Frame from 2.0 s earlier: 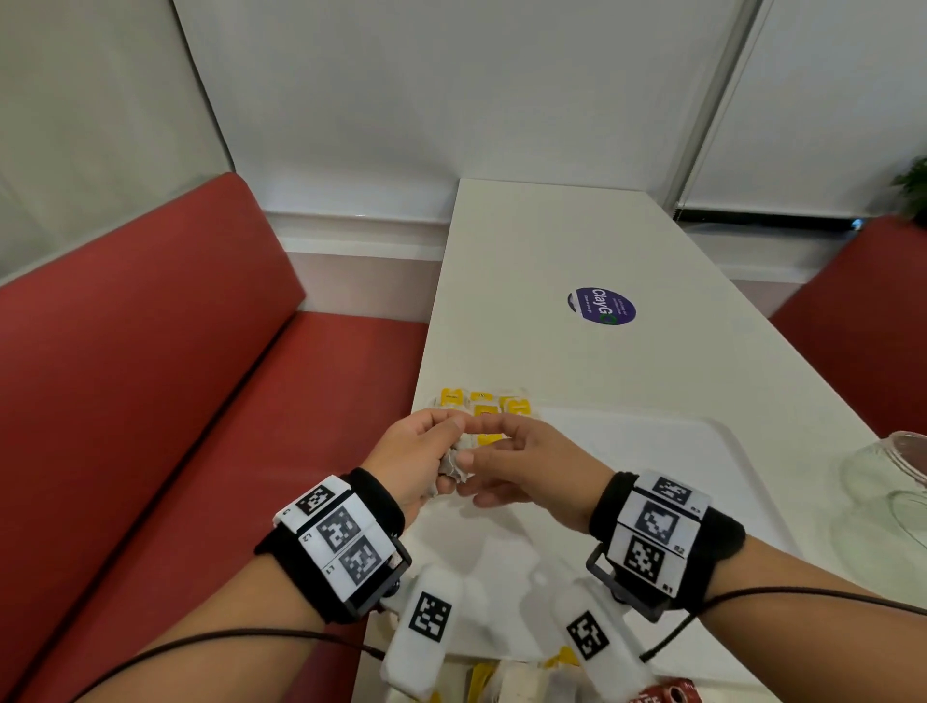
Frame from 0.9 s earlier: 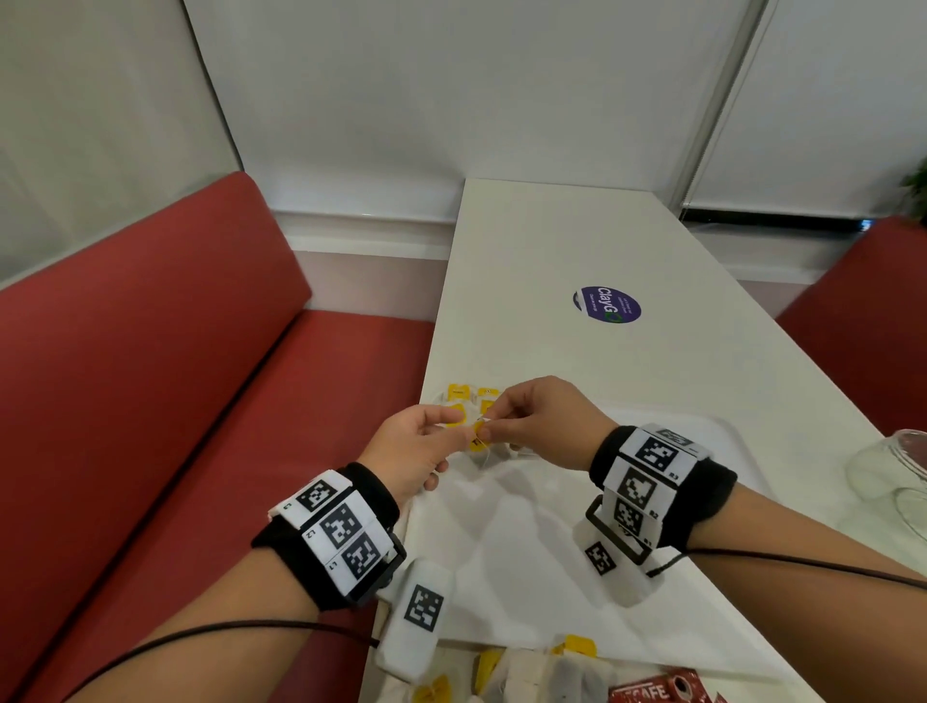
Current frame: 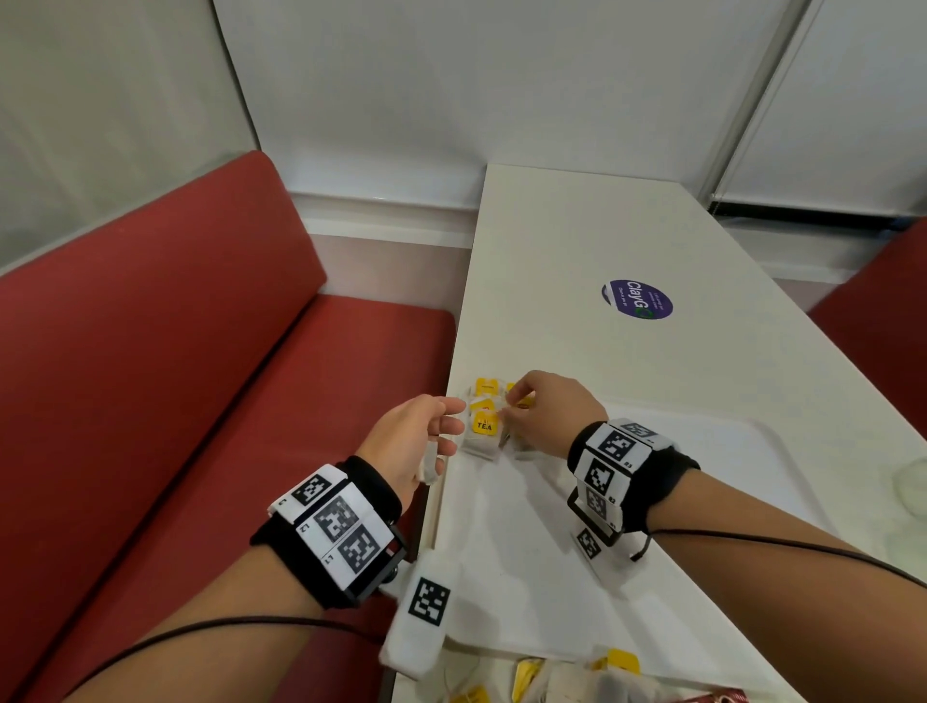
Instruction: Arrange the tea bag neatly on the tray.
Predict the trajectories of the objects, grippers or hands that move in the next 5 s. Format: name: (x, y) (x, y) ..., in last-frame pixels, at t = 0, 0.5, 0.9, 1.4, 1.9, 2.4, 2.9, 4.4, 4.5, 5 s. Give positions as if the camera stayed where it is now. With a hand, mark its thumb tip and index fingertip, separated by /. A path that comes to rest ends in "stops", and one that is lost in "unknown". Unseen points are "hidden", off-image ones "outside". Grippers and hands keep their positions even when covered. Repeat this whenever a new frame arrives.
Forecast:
tea bag with yellow tag: (430, 461) (429, 464) (469, 449) (521, 419) (507, 423) (469, 469) (481, 450) stops
bunch of tea bags: hidden hidden hidden hidden hidden hidden hidden outside (571, 692) (593, 679)
left hand: (441, 407)/(467, 406) (439, 411)/(464, 411) (445, 354)/(491, 388) (522, 419)/(511, 417) (517, 423)/(510, 409) (436, 415)/(435, 401) (446, 449)/(451, 438) (556, 698)/(581, 689) (571, 685)/(590, 678) (574, 660)/(588, 615)
right hand: (503, 405)/(508, 403) (506, 402)/(492, 409) (458, 474)/(469, 440) (536, 419)/(531, 392) (523, 418)/(524, 421) (478, 463)/(483, 449) (496, 438)/(506, 428) outside/(593, 655) outside/(594, 644) (635, 650)/(605, 632)

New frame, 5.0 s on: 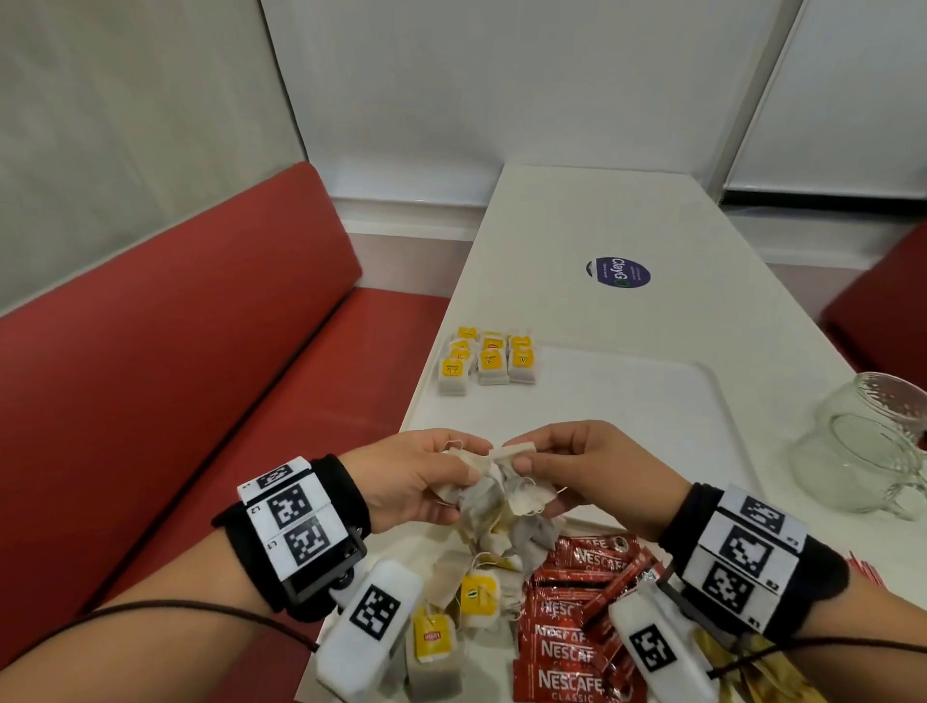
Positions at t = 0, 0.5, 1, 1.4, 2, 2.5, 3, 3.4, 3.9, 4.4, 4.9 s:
bunch of tea bags: (490, 486) (469, 444) (446, 447) (447, 444) (444, 423) (448, 422) (448, 419) (454, 400) (453, 399) (457, 395) (440, 396)
tea bag with yellow tag: hidden hidden (488, 427) (494, 427) (520, 384) (527, 385) (516, 387) hidden hidden hidden (512, 391)
tea bag with yellow tag: hidden hidden hidden hidden hidden hidden hidden (480, 390) (489, 364) (501, 379) (511, 365)
left hand: (479, 476)/(494, 451) (473, 418)/(482, 430) (483, 419)/(483, 406) (486, 427)/(483, 408) (461, 419)/(461, 396) (464, 420)/(465, 398) (465, 413)/(466, 393) (474, 395)/(474, 374) (467, 367)/(476, 372) (480, 385)/(475, 367) (448, 388)/(459, 370)
right hand: (516, 464)/(500, 457) (493, 424)/(492, 425) (503, 389)/(489, 396) (497, 405)/(491, 407) (523, 372)/(520, 370) (534, 371)/(541, 357) (522, 376)/(529, 354) (489, 368)/(481, 367) (497, 372)/(503, 359) (515, 354)/(498, 344) (523, 361)/(504, 361)

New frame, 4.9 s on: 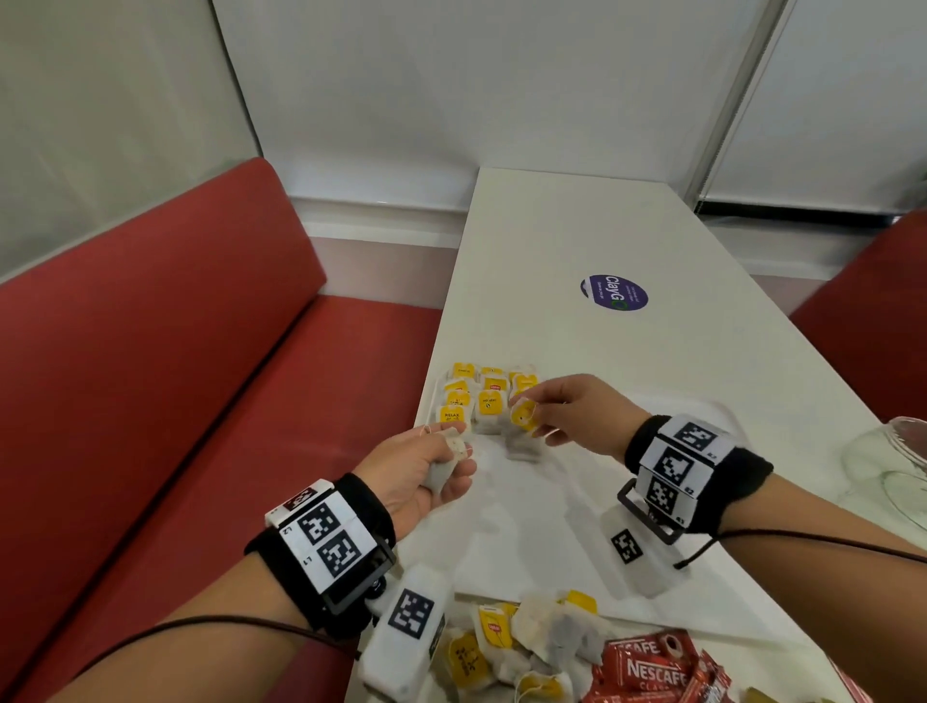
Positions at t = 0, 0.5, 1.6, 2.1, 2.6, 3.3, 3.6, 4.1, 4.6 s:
tea bag with yellow tag: (523, 416) (490, 436) hidden hidden hidden hidden hidden (491, 434) (491, 434)
tea bag with yellow tag: hidden hidden (483, 438) (479, 434) (445, 468) (448, 458) (450, 453) (452, 446) (452, 446)
tea bag with yellow tag: hidden hidden (438, 469) (442, 480) (390, 448) (426, 458) (469, 459) (505, 450) (525, 472)
left hand: (454, 451)/(466, 428) (447, 445)/(454, 420) (451, 411)/(480, 440) (480, 439)/(478, 439) (396, 401)/(414, 416) (401, 383)/(456, 421) (463, 408)/(502, 450) (500, 456)/(504, 450) (449, 441)/(461, 432)
right hand: (537, 412)/(515, 411) (498, 416)/(483, 411) (499, 422)/(484, 408) (494, 409)/(477, 417) (454, 465)/(448, 454) (450, 430)/(435, 418) (479, 453)/(470, 448) (509, 447)/(498, 431) (532, 476)/(531, 464)

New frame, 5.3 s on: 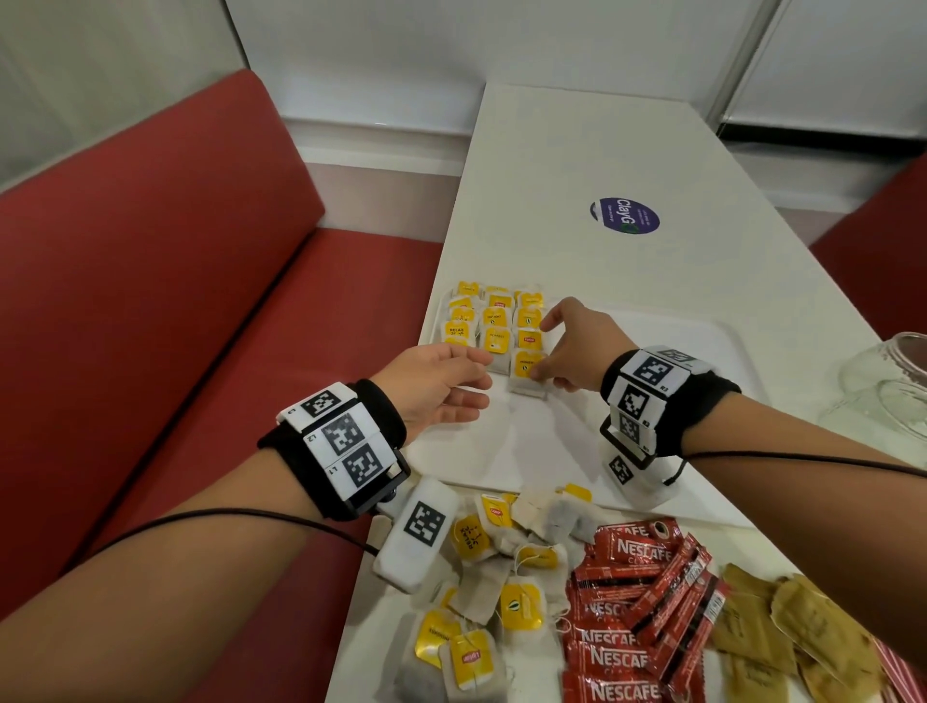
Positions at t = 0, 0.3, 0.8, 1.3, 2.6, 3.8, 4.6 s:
bunch of tea bags: hidden hidden hidden (564, 510) (503, 441) (499, 452) (448, 428)
tea bag with yellow tag: hidden hidden hidden hidden (579, 390) (578, 381) (490, 366)
tea bag with yellow tag: hidden hidden hidden hidden (550, 433) (550, 441) (493, 413)
left hand: (483, 368)/(491, 361) (508, 400)/(511, 385) (569, 596)/(598, 491) (555, 545)/(584, 497) (528, 431)/(549, 410) (519, 441)/(565, 422) (463, 417)/(492, 399)
right hand: (530, 372)/(545, 331) (549, 364)/(557, 343) (582, 423)/(582, 412) (580, 441)/(574, 433) (601, 393)/(566, 376) (571, 361)/(560, 365) (492, 353)/(480, 346)

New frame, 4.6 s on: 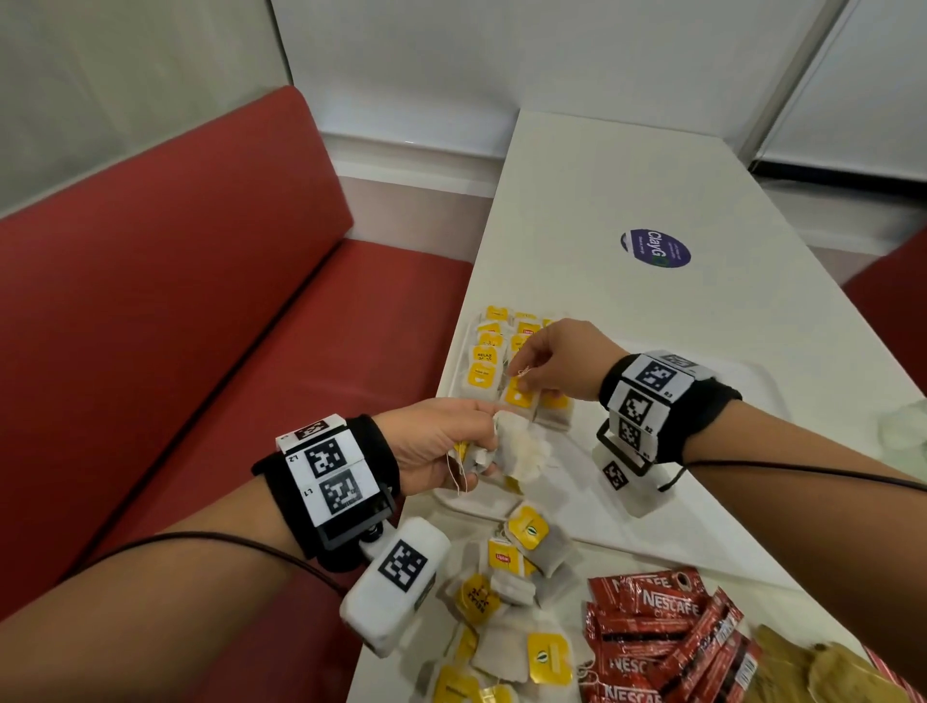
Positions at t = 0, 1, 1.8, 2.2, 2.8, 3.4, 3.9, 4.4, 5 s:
bunch of tea bags: (475, 458) (497, 433) (508, 474) (513, 492) (520, 503) (490, 510) (482, 505) (489, 474) (501, 480)
tea bag with yellow tag: (521, 446) (542, 413) (558, 465) (566, 491) (589, 445) (479, 408) (473, 396) stops
left hand: (491, 448)/(522, 432) (518, 417)/(534, 408) (535, 452)/(546, 455) (554, 485)/(557, 485) (564, 482)/(558, 475) (527, 487)/(523, 481) (510, 488)/(514, 483) (487, 455)/(526, 444) (518, 449)/(559, 466)
right hand: (521, 382)/(509, 374) (562, 468)/(541, 389) (562, 478)/(526, 430) (572, 494)/(536, 451) (615, 439)/(611, 432) (485, 406)/(470, 390) (469, 389)/(476, 377) (532, 484)/(521, 455) (537, 469)/(538, 476)

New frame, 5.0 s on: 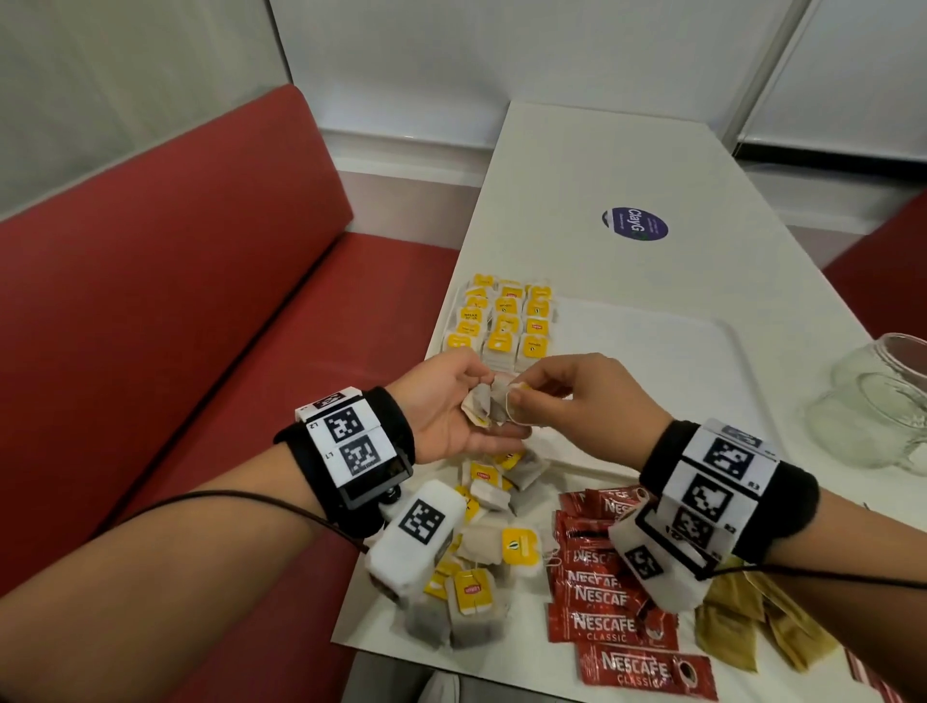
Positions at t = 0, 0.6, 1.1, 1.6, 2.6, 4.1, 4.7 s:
bunch of tea bags: (479, 406) (482, 408) (478, 400) (447, 384) (466, 366) (488, 407) (481, 405)
tea bag with yellow tag: (505, 399) (528, 387) (529, 388) (512, 367) hidden (496, 346) (496, 346)
tea bag with yellow tag: hidden hidden hidden hidden (488, 371) (512, 380) (513, 381)
left hand: (493, 378)/(530, 394) (521, 371)/(521, 394) (518, 346)/(522, 390) (475, 351)/(480, 364) (482, 331)/(499, 360) (514, 384)/(518, 377) (505, 381)/(511, 383)
right hand: (508, 392)/(510, 399) (560, 370)/(529, 340) (538, 372)/(538, 368) (518, 360)/(509, 353) (488, 408)/(474, 368) (544, 355)/(530, 343) (531, 365)/(519, 343)

